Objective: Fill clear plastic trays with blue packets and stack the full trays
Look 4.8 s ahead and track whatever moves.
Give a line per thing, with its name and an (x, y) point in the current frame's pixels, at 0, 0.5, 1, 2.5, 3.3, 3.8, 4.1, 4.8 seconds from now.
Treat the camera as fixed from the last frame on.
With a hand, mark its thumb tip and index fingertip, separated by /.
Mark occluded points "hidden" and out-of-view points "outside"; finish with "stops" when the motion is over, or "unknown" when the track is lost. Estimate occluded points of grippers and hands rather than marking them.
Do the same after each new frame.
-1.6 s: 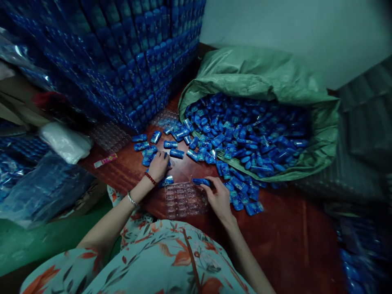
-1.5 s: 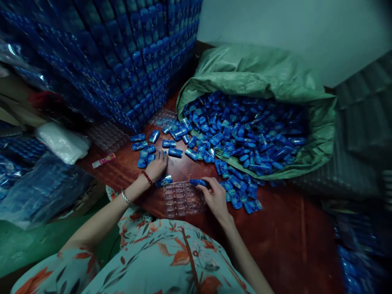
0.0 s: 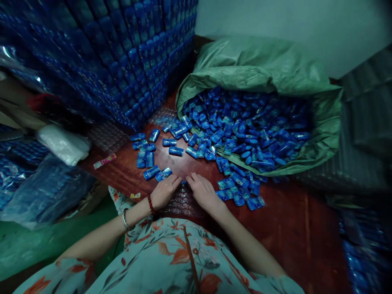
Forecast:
clear plastic tray: (182, 200) (180, 197) (176, 199) (183, 195) (179, 188) stops
blue packet: (184, 183) (181, 178) hidden (183, 168) stops
blue packet: (151, 173) (151, 173) (144, 176) (178, 184) (172, 177) stops
blue packet: (163, 175) (163, 175) hidden (189, 185) (181, 179) stops
blue packet: (176, 151) (176, 151) (176, 151) (176, 151) (176, 151) (159, 160) (161, 188) hidden
blue packet: (192, 152) (192, 152) (192, 152) (192, 152) (191, 151) (197, 168) (201, 190) hidden
left hand: (175, 185)/(183, 181) (171, 179)/(175, 171) (147, 176)/(146, 172) (176, 195)/(183, 189) (173, 153)/(171, 150) (157, 161)/(156, 159) (157, 189)/(159, 184) (172, 186)/(178, 181)
right hand: (193, 183)/(186, 180) (189, 181)/(187, 173) (156, 171)/(153, 170) (195, 190)/(186, 185) (194, 154)/(191, 151) (200, 170)/(198, 165) (203, 192)/(200, 182) (181, 187)/(175, 186)

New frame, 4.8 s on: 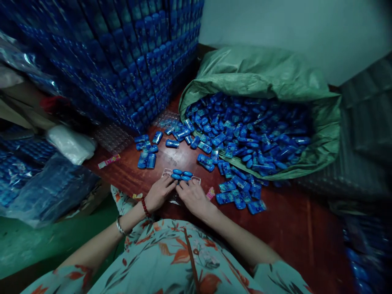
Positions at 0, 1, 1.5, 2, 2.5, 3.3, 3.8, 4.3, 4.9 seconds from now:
blue packet: (142, 163) (142, 163) (148, 183) (169, 184) (172, 185) (172, 181) stops
blue packet: hidden (203, 160) (206, 162) (199, 187) (186, 187) (182, 182) stops
blue packet: (151, 161) (151, 161) (151, 161) (151, 161) (151, 161) (154, 159) (158, 183) (166, 186) (173, 191)
blue packet: hidden hidden hidden (207, 165) (207, 165) (206, 164) (206, 179) (201, 193) (193, 190)
left hand: (174, 187)/(180, 183) (146, 163)/(138, 158) (146, 186)/(146, 180) (166, 190)/(177, 184) (170, 191)/(178, 187) (157, 161)/(153, 152) (160, 186)/(158, 183) (166, 187)/(167, 184) (167, 193)/(175, 189)
right hand: (183, 189)/(177, 188) (203, 170)/(199, 164) (205, 164)/(206, 161) (201, 189)/(201, 188) (191, 189)/(186, 184) (206, 169)/(209, 164) (206, 181)/(209, 174) (202, 193)/(203, 191) (183, 194)/(179, 194)

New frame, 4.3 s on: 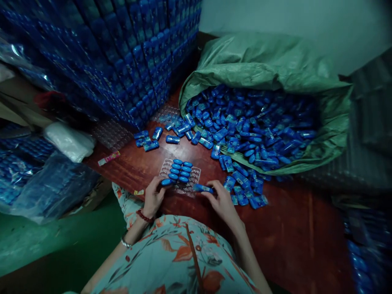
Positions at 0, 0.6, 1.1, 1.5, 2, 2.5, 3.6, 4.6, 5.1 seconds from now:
blue packet: (167, 182) (174, 187) (176, 185) (171, 180) stops
blue packet: (203, 189) (194, 186) (187, 185) (181, 183) (183, 180) stops
blue packet: (151, 145) (151, 145) (151, 145) (151, 145) (157, 151) (141, 168) (169, 186) hidden hidden
blue packet: hidden hidden hidden hidden hidden (197, 138) (220, 168) (200, 177) (184, 187)
left hand: (167, 184)/(168, 180) (168, 189)/(176, 185) (171, 188)/(178, 182) (156, 171)/(160, 164) (159, 155)/(157, 145) (145, 167)/(143, 163) (173, 193)/(179, 185) (180, 171)/(182, 159) (178, 171)/(181, 159)
right hand: (203, 189)/(204, 187) (184, 190)/(180, 190) (187, 187)/(182, 187) (184, 182)/(180, 178) (170, 146)/(166, 135) (201, 146)/(194, 140) (215, 171)/(220, 164) (205, 177)/(201, 171) (187, 190)/(182, 185)

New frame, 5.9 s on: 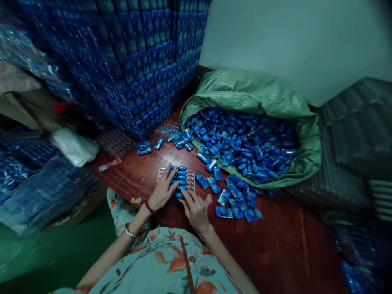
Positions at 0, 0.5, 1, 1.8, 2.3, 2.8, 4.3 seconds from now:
blue packet: (144, 151) (144, 151) (146, 150) (157, 166) (150, 169) (152, 168) (161, 167)
blue packet: (202, 180) (199, 178) (203, 182) (198, 166) (199, 169) (203, 172) (188, 172)
left hand: (178, 182)/(177, 167) (161, 170)/(156, 157) (146, 154)/(141, 152) (157, 166)/(156, 161) (150, 170)/(151, 165) (149, 171)/(151, 166) (160, 168)/(163, 165)
right hand: (182, 199)/(179, 190) (197, 184)/(194, 180) (199, 183)/(203, 177) (200, 166)/(199, 159) (201, 168)/(202, 163) (207, 172)/(207, 168) (189, 175)/(186, 170)

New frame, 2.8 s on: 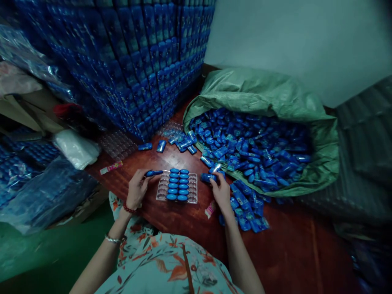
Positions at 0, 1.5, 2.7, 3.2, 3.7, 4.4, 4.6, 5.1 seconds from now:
blue packet: (154, 173) (164, 171) stops
blue packet: (208, 177) (191, 177) stops
blue packet: (145, 147) (145, 147) (149, 178) (162, 178) stops
blue packet: hidden hidden (202, 188) (193, 184) stops
blue packet: hidden hidden hidden hidden hidden (183, 148) (183, 147) (161, 162)
blue packet: hidden hidden hidden hidden hidden (190, 149) (190, 144) (212, 181)
left hand: (151, 175)/(153, 171) (162, 173)/(166, 169) (151, 179)/(151, 176) (155, 182)/(164, 175) (158, 182)/(160, 182) (179, 152)/(179, 150) (182, 151)/(184, 145) (162, 163)/(164, 159)
right hand: (211, 178)/(212, 173) (193, 180)/(189, 175) (206, 191)/(204, 186) (198, 187)/(193, 183) (194, 184)/(191, 185) (196, 151)/(189, 143) (189, 149)/(185, 143) (217, 183)/(214, 177)

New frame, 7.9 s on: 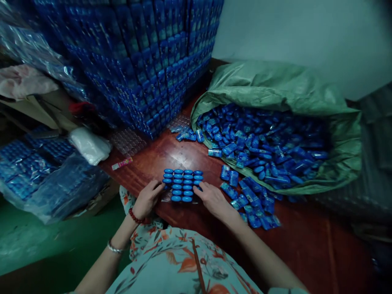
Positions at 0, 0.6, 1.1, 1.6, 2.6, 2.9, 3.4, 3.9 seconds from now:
clear plastic tray: (182, 186) (182, 186) (182, 186) (182, 186) (180, 179) (181, 177) stops
blue packet: (166, 187) (169, 182) (168, 177) stops
blue packet: hidden (178, 129) (178, 131) (150, 167) (164, 183) (164, 182) stops
blue packet: (214, 153) (214, 153) (207, 175) (203, 197) (194, 190) (195, 187) stops
left hand: (158, 190)/(168, 186) (167, 179)/(171, 173) (184, 139)/(183, 137) (149, 171)/(148, 169) (157, 187)/(163, 178) (157, 186)/(169, 179) (159, 185)/(169, 181) (159, 183)/(169, 178)
right hand: (201, 192)/(193, 189) (219, 159)/(214, 150) (209, 179)/(209, 174) (210, 203)/(206, 196) (202, 194)/(193, 193) (202, 190)/(193, 183) (201, 189)/(194, 184) (200, 187)/(194, 185)

